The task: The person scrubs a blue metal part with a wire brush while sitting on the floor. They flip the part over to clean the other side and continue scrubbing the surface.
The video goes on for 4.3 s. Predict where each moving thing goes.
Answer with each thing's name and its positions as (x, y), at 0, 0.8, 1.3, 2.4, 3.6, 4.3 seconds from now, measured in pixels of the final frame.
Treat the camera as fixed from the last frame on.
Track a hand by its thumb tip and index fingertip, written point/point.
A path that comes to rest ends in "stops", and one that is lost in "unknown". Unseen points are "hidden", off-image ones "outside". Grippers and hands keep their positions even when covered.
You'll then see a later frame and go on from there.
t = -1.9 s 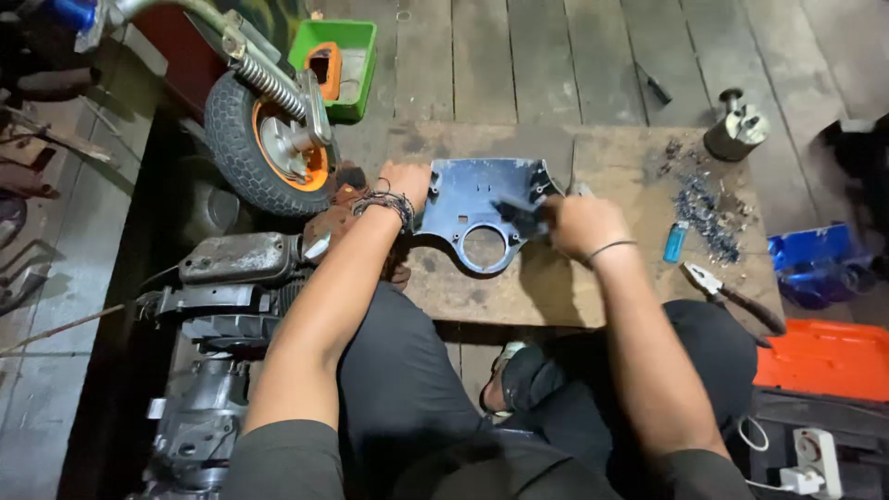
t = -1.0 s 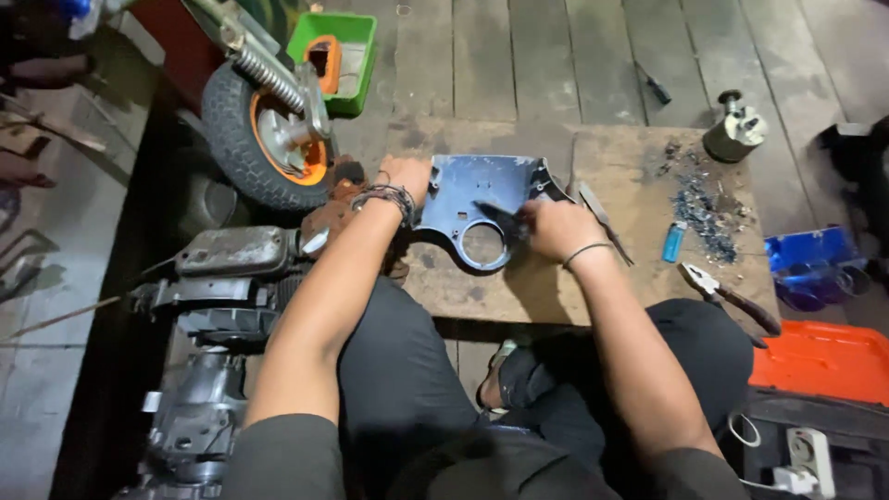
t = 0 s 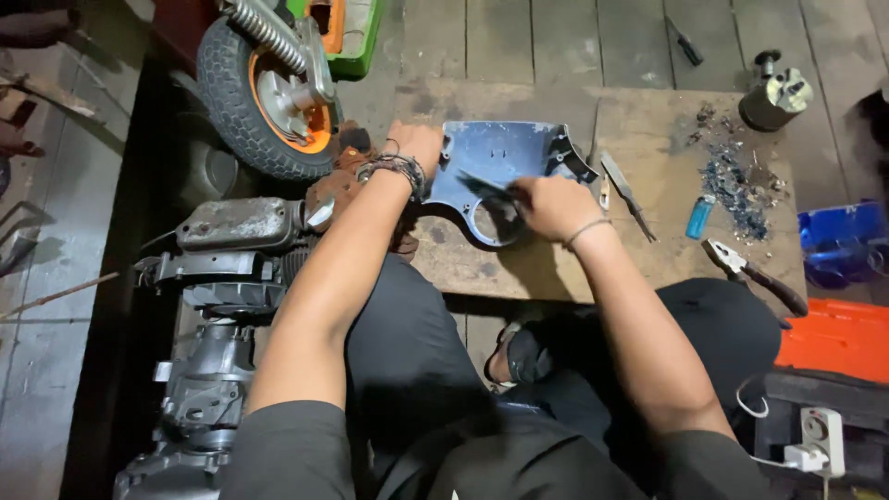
red-handled wire brush: (503, 194) (534, 193) (526, 183) (491, 200) (597, 162) (546, 185)
right hand: (520, 206)/(515, 193) (555, 206)/(546, 197) (550, 200)/(543, 186) (519, 211)/(502, 208) (631, 185)/(617, 164) (571, 206)/(559, 184)

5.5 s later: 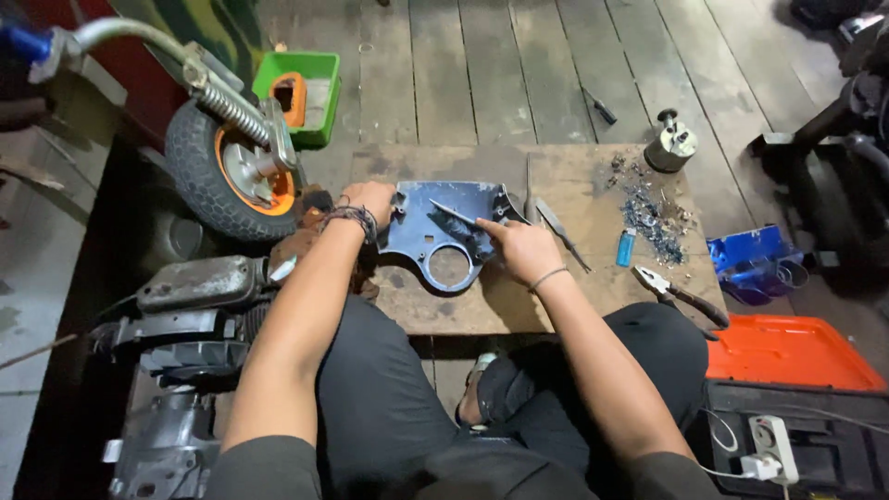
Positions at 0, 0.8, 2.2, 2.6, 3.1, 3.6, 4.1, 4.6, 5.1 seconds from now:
red-handled wire brush: (468, 225) (468, 222) (475, 191) (479, 194) (479, 214) (479, 202) (481, 187) (502, 209) (471, 213)
right hand: (494, 243)/(477, 223) (497, 245)/(481, 223) (498, 225)/(491, 199) (499, 225)/(495, 200) (497, 235)/(495, 215) (499, 229)/(498, 207) (501, 218)/(501, 192) (499, 232)/(494, 209) (501, 238)/(483, 210)

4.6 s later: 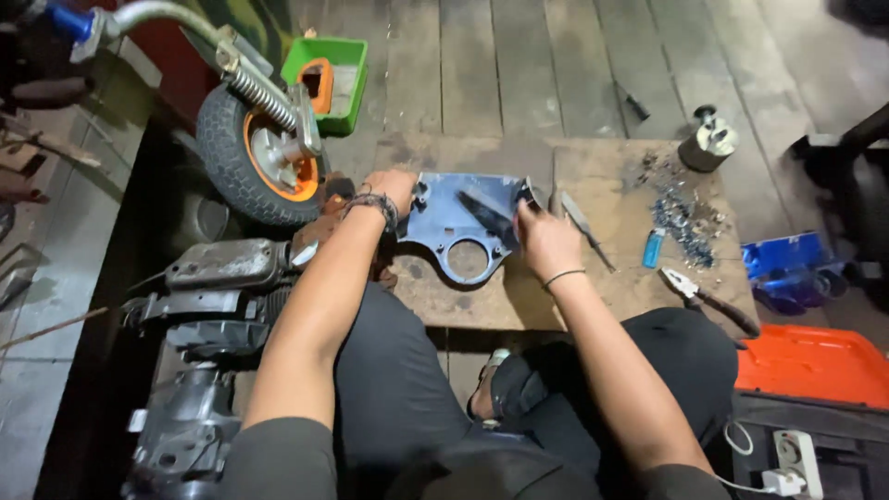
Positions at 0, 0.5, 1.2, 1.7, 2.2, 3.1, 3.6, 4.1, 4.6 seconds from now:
red-handled wire brush: (526, 203) (495, 206) (495, 207) (501, 194) (495, 195) (553, 171) (532, 188) (543, 177) (541, 177)
left hand: (413, 195)/(411, 189) (411, 197)/(410, 190) (411, 197)/(409, 192) (412, 197)/(409, 190) (412, 196)/(409, 190) (449, 244)/(436, 227) (435, 185)/(435, 183) (426, 206)/(413, 184) (417, 207)/(403, 193)
right hand: (522, 227)/(518, 202) (524, 233)/(507, 203) (525, 241)/(505, 212) (531, 232)/(512, 202) (525, 233)/(506, 205) (551, 208)/(562, 197) (539, 220)/(547, 209) (549, 210)/(554, 199) (546, 209)/(552, 195)

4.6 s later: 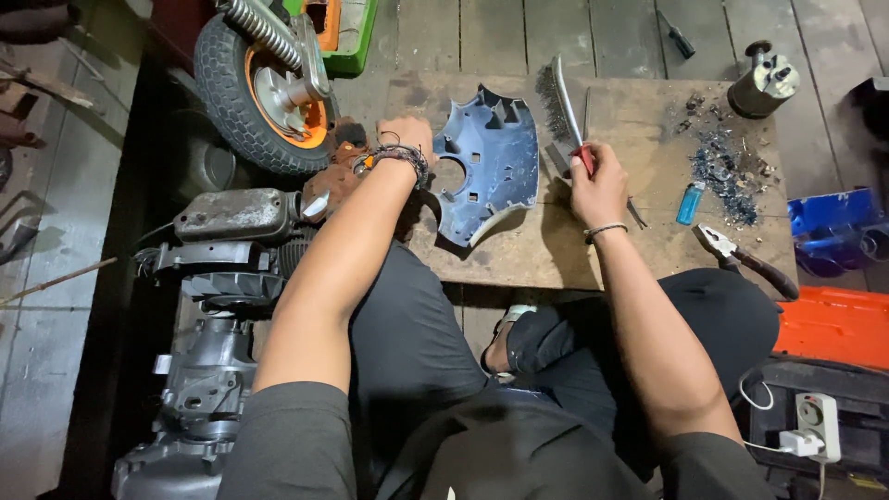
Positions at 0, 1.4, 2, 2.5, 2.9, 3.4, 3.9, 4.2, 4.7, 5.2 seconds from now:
red-handled wire brush: (572, 122) (576, 116) (574, 129) (550, 197) (549, 188) (552, 201) (556, 203) (558, 208) (546, 182) (587, 156)
left hand: (433, 155)/(419, 140) (422, 153)/(413, 154) (420, 159)/(404, 155) (432, 157)/(415, 151) (435, 154)/(416, 149) (435, 163)/(415, 160) stops
right hand: (576, 158)/(584, 143) (575, 160)/(577, 151) (587, 161)/(590, 147) (571, 210)/(561, 202) (573, 205)/(563, 196) (582, 216)/(571, 211) (586, 218)/(569, 212) (591, 217)/(573, 218) (573, 202)/(559, 192) (614, 191)/(604, 171)

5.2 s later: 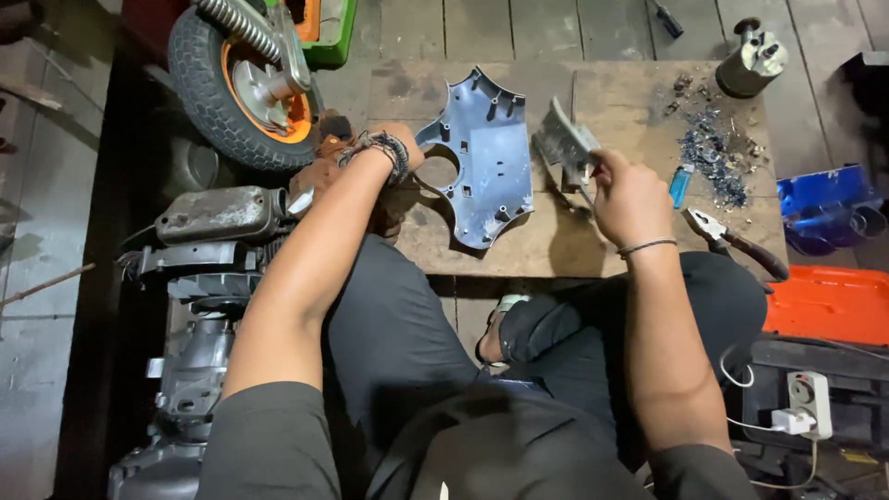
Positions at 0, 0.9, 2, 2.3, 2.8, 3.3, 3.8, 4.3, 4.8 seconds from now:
red-handled wire brush: (576, 143) (540, 176) (540, 162) (581, 126) (650, 109) (626, 145) (606, 152) (607, 143) (607, 143)
small black brush: (556, 159) (556, 159) (556, 159) (556, 159) (556, 159) (556, 159) (556, 159) (575, 178) (558, 180)
left hand: (420, 155)/(403, 155) (415, 153)/(399, 157) (446, 143)/(428, 111) (465, 157)/(476, 114) (490, 162)/(509, 122) (469, 148)/(473, 112) (458, 150)/(459, 120) (449, 146)/(452, 118) (447, 143)/(442, 118)
right hand: (604, 178)/(594, 158) (570, 197)/(561, 177) (565, 187)/(559, 164) (592, 165)/(592, 138) (645, 134)/(649, 116) (621, 179)/(633, 168) (588, 186)/(596, 184) (593, 189)/(602, 189) (590, 182)/(593, 182)

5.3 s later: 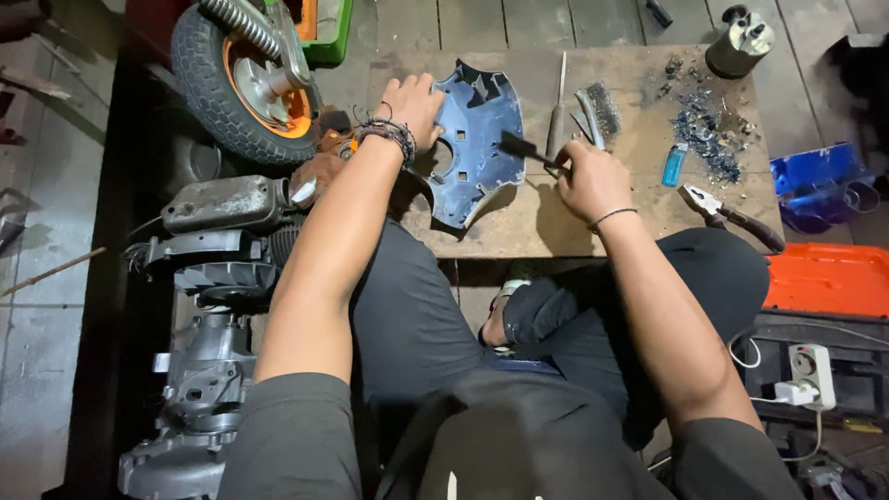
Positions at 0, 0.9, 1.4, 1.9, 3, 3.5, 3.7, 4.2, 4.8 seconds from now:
small black brush: (536, 156) (509, 97) (529, 95) (515, 114) (517, 102) (515, 141) (532, 103) (526, 112) (547, 40)
left hand: (442, 130)/(435, 100) (441, 123)/(426, 103) (427, 110)/(428, 103) (422, 108)/(425, 109) (418, 122)/(425, 117) (414, 129)/(424, 115) (415, 127)/(424, 116) (418, 126)/(427, 117) (425, 125)/(433, 118)
right hand: (563, 176)/(565, 165) (522, 127)/(530, 113) (553, 130)/(566, 120) (530, 146)/(534, 131) (544, 134)/(538, 120) (552, 148)/(544, 142) (567, 126)/(567, 113) (552, 137)/(560, 127) (588, 55)/(588, 42)

